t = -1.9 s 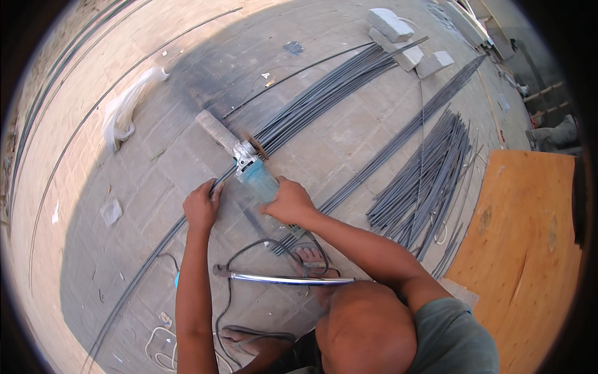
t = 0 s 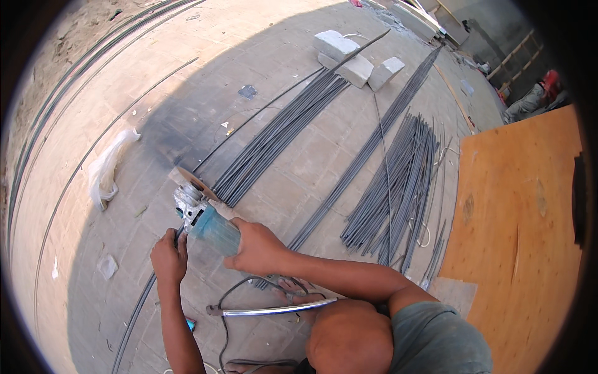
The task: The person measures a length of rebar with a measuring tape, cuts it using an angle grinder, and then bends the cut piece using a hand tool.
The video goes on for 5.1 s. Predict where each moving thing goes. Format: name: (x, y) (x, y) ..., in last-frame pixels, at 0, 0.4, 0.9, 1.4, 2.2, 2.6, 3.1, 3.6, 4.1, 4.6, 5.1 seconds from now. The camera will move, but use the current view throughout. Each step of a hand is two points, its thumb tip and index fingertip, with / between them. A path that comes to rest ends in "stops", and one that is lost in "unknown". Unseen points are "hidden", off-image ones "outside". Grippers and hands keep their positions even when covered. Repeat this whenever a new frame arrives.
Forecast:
teal angle grinder: (213, 225) (226, 220) (216, 223) (218, 221) (221, 220) (222, 219) stops
right hand: (230, 260)/(235, 223) (240, 257)/(245, 222) (228, 255)/(237, 226) (231, 252)/(240, 223) (232, 251)/(242, 225) (232, 249)/(241, 224) stops

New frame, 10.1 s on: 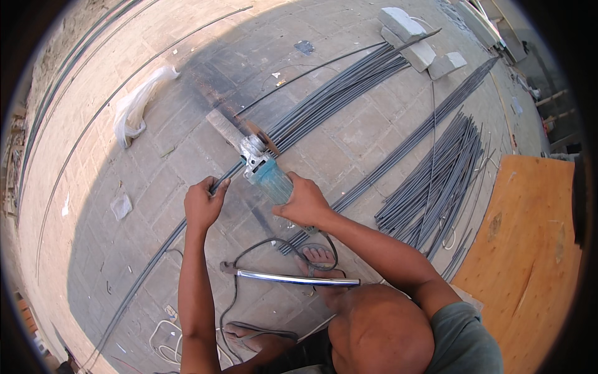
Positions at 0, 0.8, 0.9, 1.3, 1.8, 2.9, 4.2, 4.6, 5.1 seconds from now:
teal angle grinder: (269, 176) (305, 120) (299, 115) (308, 110) (313, 123) (376, 146) stops
chrome rebar bending tool: (290, 280) (290, 280) (290, 280) (290, 280) (290, 280) (290, 280) (290, 259) (300, 162) (251, 129)
long steel rebar: (209, 189) (191, 212) (191, 212) (191, 212) (191, 212) (205, 195) (192, 199) (137, 183) (93, 188)
long steel rebar: (211, 191) (192, 215) (192, 215) (192, 215) (192, 215) (215, 196) (209, 195) (161, 259) (161, 259)
left hand: (228, 180)/(216, 192) (248, 176)/(232, 161) (280, 188)/(263, 159) (305, 189)/(290, 153) (318, 207)/(304, 174) (224, 189)/(213, 177) (212, 189)/(203, 189) (165, 165)/(158, 165) (130, 163)/(128, 165)
right hand: (276, 208)/(287, 181) (296, 155)/(301, 139) (289, 144)/(293, 132) (289, 120)/(288, 123) (295, 151)/(300, 141) (369, 161)/(390, 154) (304, 263)/(303, 255) (310, 189)/(307, 193) (259, 161)/(254, 165)

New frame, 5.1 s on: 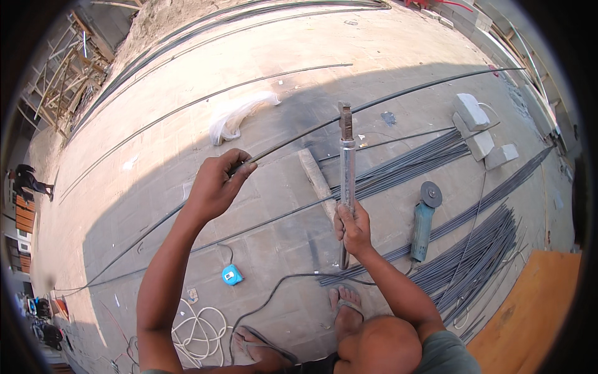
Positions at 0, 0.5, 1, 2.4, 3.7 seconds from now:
chrome rebar bending tool: (348, 182) (339, 188) (295, 91) (254, 105) (340, 228)
long steel rebar: (234, 169) (134, 221) (144, 161) (152, 172) (163, 165)
left hand: (253, 165)/(246, 165) (183, 188)/(169, 209) (147, 154)/(141, 179) (158, 163)/(151, 187) (173, 157)/(165, 173)
right hand: (341, 207)/(335, 208) (348, 187)/(338, 193) (283, 118)/(292, 130) (239, 131)/(249, 136) (338, 241)/(345, 237)

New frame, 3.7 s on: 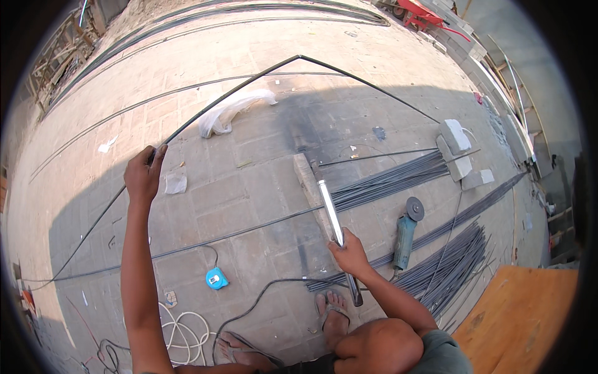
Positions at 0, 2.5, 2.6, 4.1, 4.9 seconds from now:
chrome rebar bending tool: (336, 232) (297, 296) (297, 296) (307, 289) (381, 196)
long steel rebar: (153, 153) (117, 223) (122, 225) (154, 212) (154, 212)
long steel rebar: (192, 247) (192, 247) (192, 247) (183, 232) (148, 214)
short cut rebar piece: hidden (441, 104) (433, 112) (352, 80) (352, 80)
left hand: (164, 146)/(152, 162) (162, 206)/(151, 213) (167, 206)/(157, 213) (191, 236)/(174, 244) (156, 218)/(136, 234)
right hand: (329, 244)/(335, 240) (447, 112)/(455, 115) (447, 112)/(455, 115) (339, 319)/(339, 305) (366, 250)/(365, 250)

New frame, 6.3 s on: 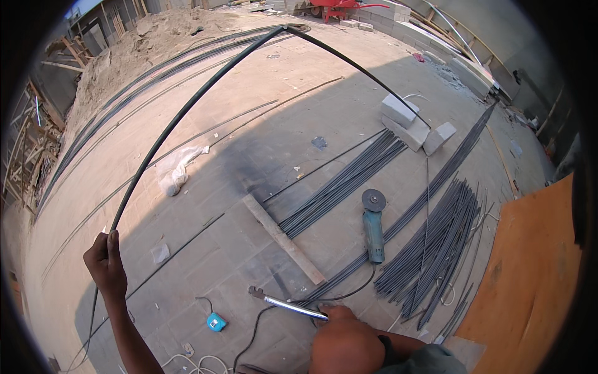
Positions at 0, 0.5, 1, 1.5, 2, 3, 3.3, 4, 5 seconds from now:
chrome rebar bending tool: (304, 310) (292, 312) (292, 312) (292, 312) (292, 312) (292, 312) (294, 312) (283, 311) (297, 313)
long steel rebar: (154, 273) (154, 273) (154, 273) (154, 273) (167, 298) (184, 299) (187, 300) (190, 296) (214, 266)
long steel rebar: (112, 231) (72, 245) hidden (103, 211) (146, 278) stops
short cut rebar piece: hidden hidden hidden hidden (376, 84) (192, 164) stops
left hand: (110, 231)/(108, 254) (67, 245)/(74, 265) unknown
right hand: (314, 318)/(321, 316) (364, 55)/(371, 62) outside unknown

